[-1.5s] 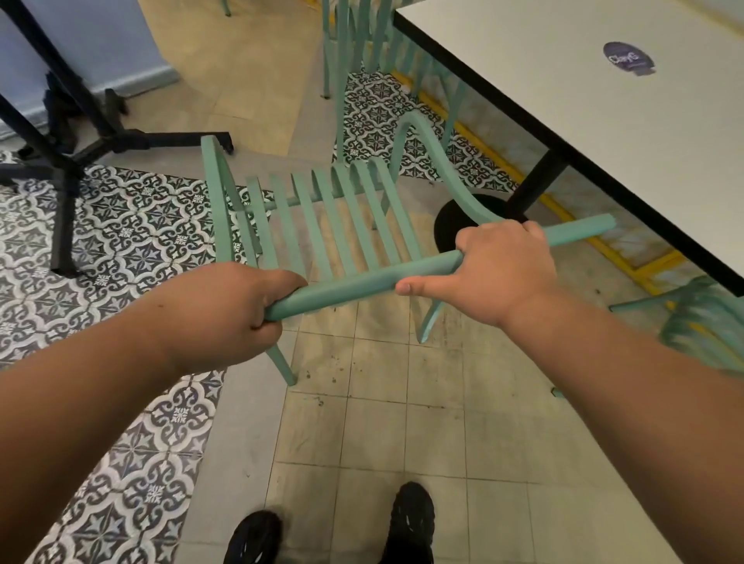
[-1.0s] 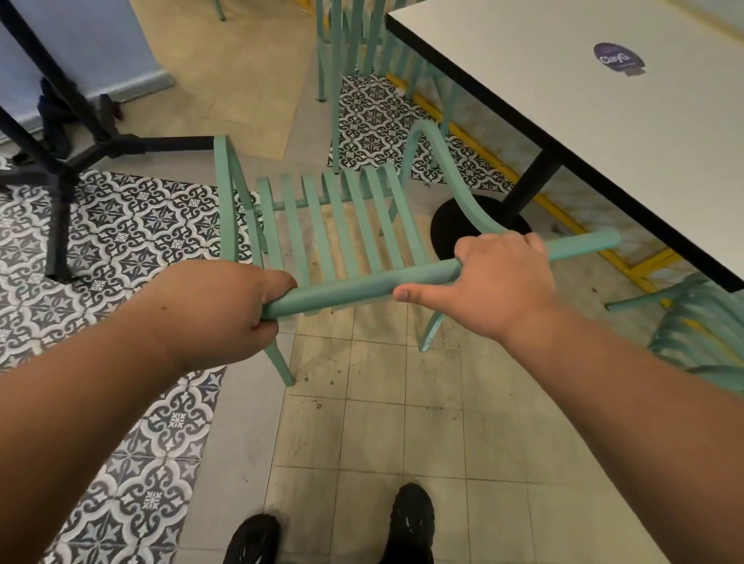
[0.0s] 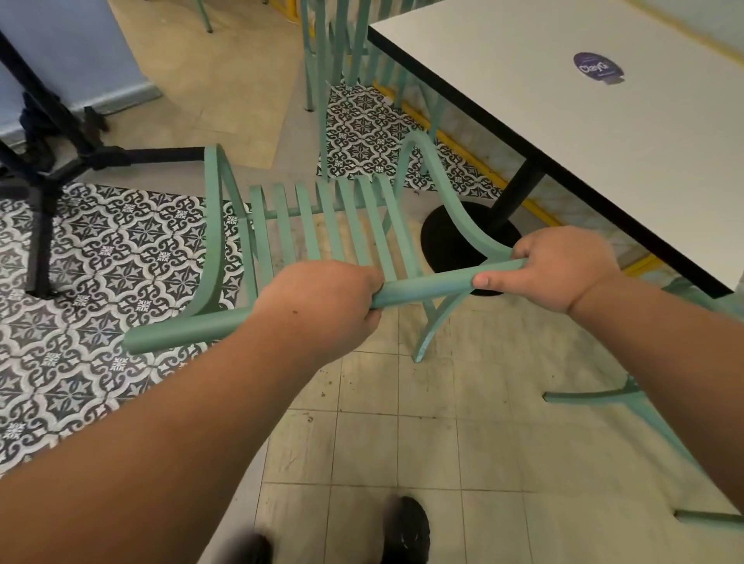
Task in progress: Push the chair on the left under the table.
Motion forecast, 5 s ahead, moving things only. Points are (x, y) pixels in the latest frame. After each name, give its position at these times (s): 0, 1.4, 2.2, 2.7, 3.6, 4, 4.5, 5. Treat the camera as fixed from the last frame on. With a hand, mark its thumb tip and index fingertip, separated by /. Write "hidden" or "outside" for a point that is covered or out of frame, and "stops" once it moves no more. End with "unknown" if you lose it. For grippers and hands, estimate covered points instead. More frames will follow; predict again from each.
green slatted armchair: (331, 244) (381, 269) (367, 264) (373, 250) (349, 288) (332, 292) (335, 291) (344, 291)
left hand: (377, 292)/(361, 298) (324, 317)/(304, 312) (351, 325)/(325, 284) (397, 293)/(360, 326) (291, 305)/(265, 310) (248, 291)/(219, 291) (243, 284)/(237, 288) (294, 279)/(260, 209)
right hand: (470, 279)/(522, 287) (450, 346)/(511, 369) (421, 354)/(447, 346) (433, 351)/(448, 371) (321, 368)/(331, 398) (259, 350)/(277, 385) (323, 356)/(310, 350) (373, 360)/(373, 368)

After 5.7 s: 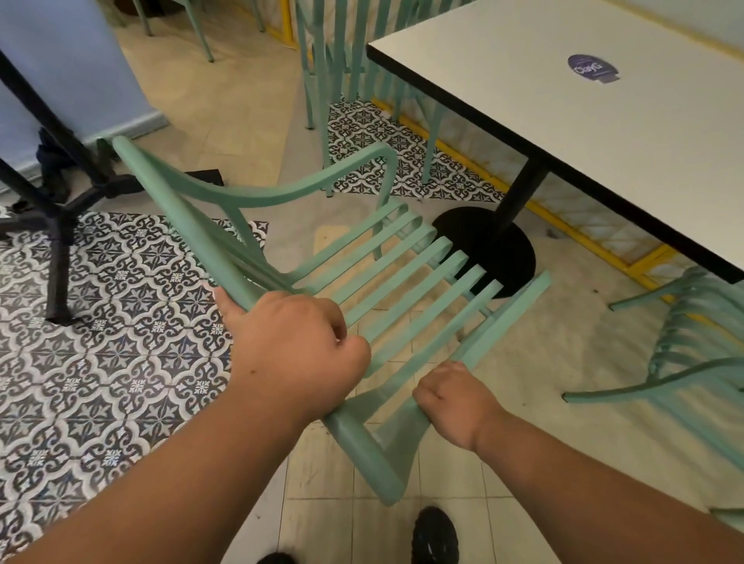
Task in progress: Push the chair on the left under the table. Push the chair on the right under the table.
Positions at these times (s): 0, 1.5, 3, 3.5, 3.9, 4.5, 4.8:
green slatted armchair: (372, 305) (367, 290) (418, 347) stops
left hand: (345, 332)/(335, 345) (241, 226)/(208, 189) outside outside outside outside outside
right hand: (423, 379)/(423, 404) (312, 365)/(310, 303) (133, 33)/(201, 29) outside outside outside outside

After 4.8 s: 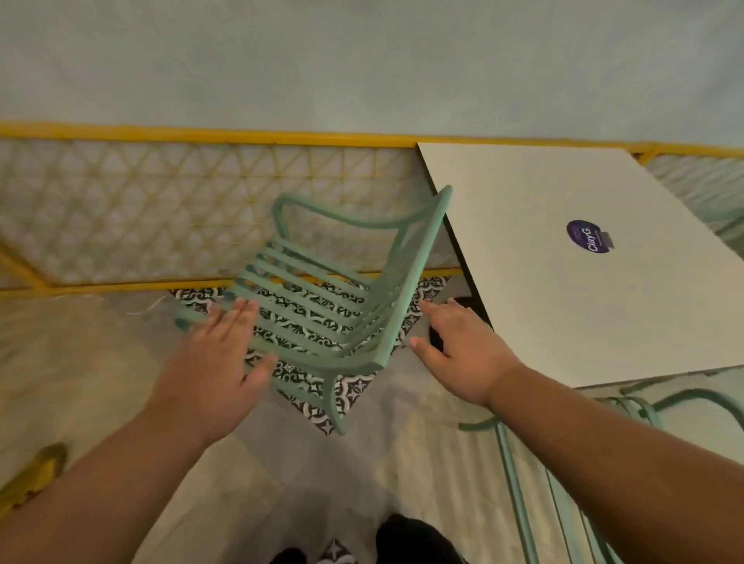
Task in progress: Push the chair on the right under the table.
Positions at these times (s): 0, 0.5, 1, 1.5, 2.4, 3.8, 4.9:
green slatted armchair: (331, 308) (336, 306) (339, 315) (337, 319) (344, 329) (322, 314) (313, 323)
left hand: (273, 347)/(251, 295) (315, 323)/(301, 310) (325, 348)/(319, 369) (319, 348)/(317, 369) (291, 379)/(292, 391) (334, 348)/(319, 313) (306, 360)/(290, 370)
right hand: (409, 336)/(421, 297) (379, 285)/(386, 285) (388, 293)/(403, 302) (390, 293)/(405, 301) (364, 338)/(377, 350) (339, 351)/(356, 319) (354, 345)/(392, 335)

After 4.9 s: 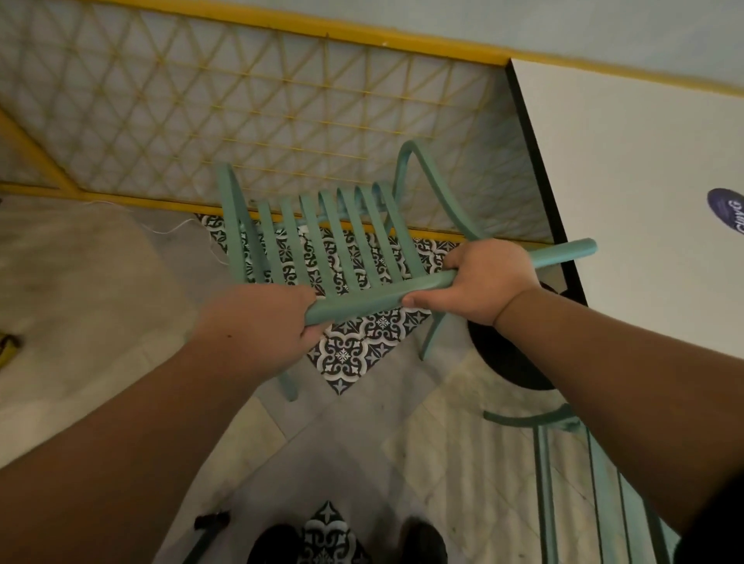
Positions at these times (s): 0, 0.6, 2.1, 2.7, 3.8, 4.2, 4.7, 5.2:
green slatted armchair: (343, 267) (347, 263) (363, 245) (372, 248) (371, 253) (362, 251) (354, 250) (366, 262)
left hand: (328, 307)/(303, 316) (296, 295)/(266, 295) (401, 247)/(356, 282) (362, 243)/(337, 278) (277, 233)/(266, 246) (261, 220)/(262, 225) (358, 261)/(267, 224) (341, 271)/(280, 224)
right hand: (399, 298)/(453, 295) (366, 296)/(421, 297) (470, 276)/(502, 297) (461, 282)/(501, 303) (365, 297)/(408, 336) (345, 291)/(382, 329) (395, 277)/(389, 252) (374, 311)/(378, 338)

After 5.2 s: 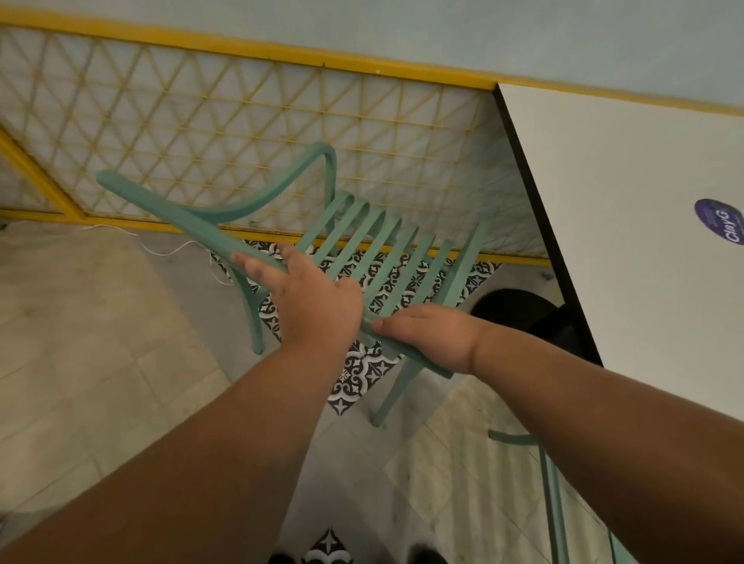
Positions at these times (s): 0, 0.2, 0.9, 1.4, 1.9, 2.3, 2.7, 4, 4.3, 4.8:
left hand: (336, 283)/(277, 238) (334, 285)/(279, 238) (291, 287)/(270, 249) (275, 259)/(265, 215) (260, 226)/(260, 199) (269, 224)/(245, 188) (292, 276)/(235, 216) (219, 245)/(208, 182) (215, 237)/(206, 176) (221, 234)/(206, 174)
right hand: (369, 322)/(374, 349) (366, 324)/(378, 351) (335, 362)/(314, 332) (301, 335)/(281, 304) (281, 323)/(262, 268) (297, 283)/(305, 288) (375, 323)/(394, 324) (329, 339)/(357, 354) (324, 337)/(351, 352) (323, 340)/(347, 349)

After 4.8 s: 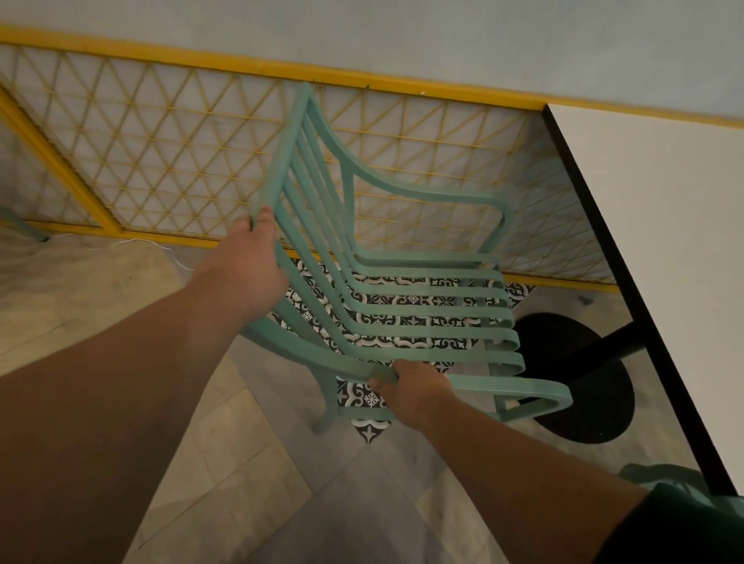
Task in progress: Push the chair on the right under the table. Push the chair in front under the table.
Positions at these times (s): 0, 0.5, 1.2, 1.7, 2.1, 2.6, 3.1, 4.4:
green slatted armchair: (389, 305) (382, 297) (382, 297) (382, 297) (382, 297) (382, 297) (376, 277) (461, 198)
left hand: (275, 262)/(262, 200) (245, 266)/(247, 214) (180, 37)/(223, 8) (247, 12)/outside (316, 35)/(367, 20) (317, 62)/(367, 66) (281, 121)/(291, 128) (413, 107)/(413, 115)
right hand: (371, 375)/(395, 385) (448, 315)/(473, 294) (387, 117)/(437, 141) (328, 107)/(394, 144) (328, 120)/(390, 159) (292, 105)/(343, 142) (272, 159)/(273, 216) (420, 140)/(413, 193)

